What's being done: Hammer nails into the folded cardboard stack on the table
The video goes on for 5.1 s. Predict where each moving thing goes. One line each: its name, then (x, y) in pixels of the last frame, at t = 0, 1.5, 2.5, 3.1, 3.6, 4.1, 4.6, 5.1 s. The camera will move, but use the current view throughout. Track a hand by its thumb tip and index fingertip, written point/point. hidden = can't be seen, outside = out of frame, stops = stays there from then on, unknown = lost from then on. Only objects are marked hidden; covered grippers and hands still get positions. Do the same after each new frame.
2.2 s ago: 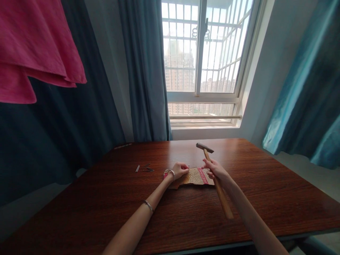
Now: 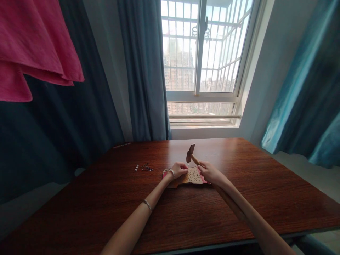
wooden-handled hammer: (210, 177) (210, 177) (209, 178) (209, 178) (209, 178) (209, 180) (215, 179) (234, 178)
left hand: (188, 170)/(188, 170) (188, 171)/(188, 171) (189, 170)/(188, 171) (189, 171)/(188, 171) (189, 171)/(188, 171) (189, 170)/(188, 171) (189, 171)/(188, 170) (184, 167)/(186, 163)
right hand: (197, 168)/(198, 171) (197, 166)/(197, 170) (197, 168)/(197, 171) (197, 168)/(195, 172) (197, 168)/(196, 171) (196, 170)/(194, 172) (204, 164)/(201, 167) (223, 167)/(224, 168)

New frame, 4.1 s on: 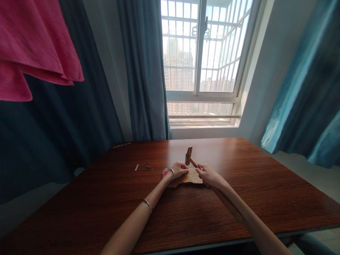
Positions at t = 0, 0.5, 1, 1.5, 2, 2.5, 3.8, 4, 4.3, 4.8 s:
wooden-handled hammer: (209, 179) (214, 179) (233, 178) (234, 180) (235, 182) stops
small metal nail: (137, 168) (137, 168) (137, 168) (137, 168) (137, 168) (137, 168) (137, 167) (137, 167) (147, 157) (188, 175)
left hand: (188, 170)/(188, 170) (188, 170)/(188, 170) (183, 167)/(186, 163) (176, 162)/(179, 160) (171, 160)/(174, 158) (169, 157)/(172, 156) (137, 169)/(135, 168) (138, 168)/(135, 169) (149, 159)/(147, 160) (187, 174)/(185, 176)
right hand: (196, 169)/(194, 172) (203, 164)/(201, 166) (222, 167)/(223, 168) (225, 170)/(227, 171) (225, 171)/(230, 172) (214, 176)/(213, 176) (212, 180)/(213, 181) (213, 179)/(213, 180) (214, 176)/(213, 176) (193, 177)/(191, 180)

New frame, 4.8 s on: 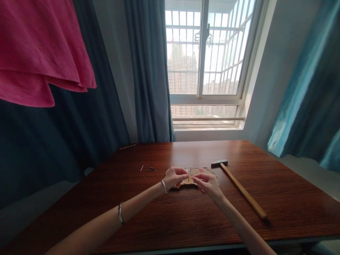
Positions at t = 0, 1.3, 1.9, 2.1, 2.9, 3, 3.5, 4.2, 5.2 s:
small metal nail: (190, 175) (197, 166) (193, 168) (193, 169) (193, 169) (193, 169) (192, 169) (193, 169) hidden
left hand: (189, 175)/(187, 177) (172, 175)/(172, 177) (172, 175)/(172, 176) (172, 175)/(172, 176) (172, 175)/(172, 177) (172, 175)/(172, 177) (172, 175)/(172, 177) (182, 169)/(181, 167) unknown
right hand: (195, 178)/(193, 180) (197, 168)/(196, 169) (194, 169)/(193, 169) (194, 169)/(194, 169) (195, 170)/(193, 170) (195, 170)/(193, 170) (194, 171)/(193, 171) (194, 170)/(194, 170) (223, 164)/(222, 164)

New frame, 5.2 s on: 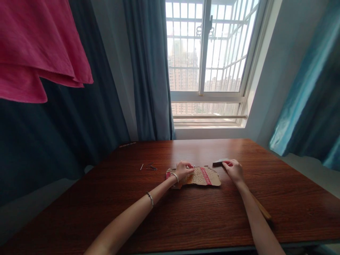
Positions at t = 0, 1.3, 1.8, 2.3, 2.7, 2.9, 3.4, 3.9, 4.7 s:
wooden-handled hammer: (241, 184) (227, 182) (222, 181) (219, 180) (219, 180) (219, 183) (218, 183) (217, 183) (224, 182)
right hand: (225, 163)/(224, 163) (212, 165)/(211, 168) (203, 165)/(204, 168) (201, 164)/(202, 167) (202, 164)/(202, 166) (202, 165)/(202, 167) (202, 165)/(201, 167) (202, 166)/(200, 169) (209, 163)/(207, 164)

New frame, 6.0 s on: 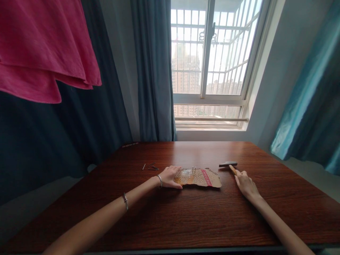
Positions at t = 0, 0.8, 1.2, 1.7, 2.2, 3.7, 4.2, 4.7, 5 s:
small metal nail: (144, 166) (144, 166) (144, 166) (144, 166) (144, 166) (188, 203) (204, 172) (198, 167) (198, 167)
left hand: (181, 189)/(183, 167) (181, 189)/(182, 168) (176, 179)/(177, 164) (143, 164)/(140, 167) (144, 168)/(143, 168) (183, 209)/(183, 206) (178, 184)/(182, 175) (179, 192)/(184, 179) (179, 190)/(184, 179)
right hand: (236, 176)/(235, 172) (236, 177)/(235, 172) (236, 178)/(236, 172) (238, 183)/(235, 180) (237, 186)/(234, 185) (187, 207)/(187, 210) (203, 174)/(202, 174) (199, 168)/(198, 168) (199, 168)/(197, 169)

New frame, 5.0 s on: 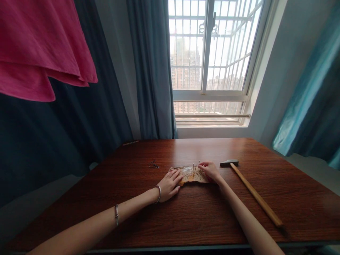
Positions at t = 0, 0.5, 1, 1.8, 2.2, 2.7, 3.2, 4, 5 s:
wooden-handled hammer: (251, 188) (251, 188) (251, 188) (251, 188) (251, 188) (251, 188) (251, 188) (248, 186) (235, 183)
right hand: (200, 166)/(198, 166) (199, 166)/(198, 167) (199, 166)/(198, 167) (199, 167)/(198, 168) (200, 168)/(198, 169) (200, 169)/(198, 170) (200, 169)/(199, 170) (238, 174)/(238, 169) (226, 172)/(226, 178)

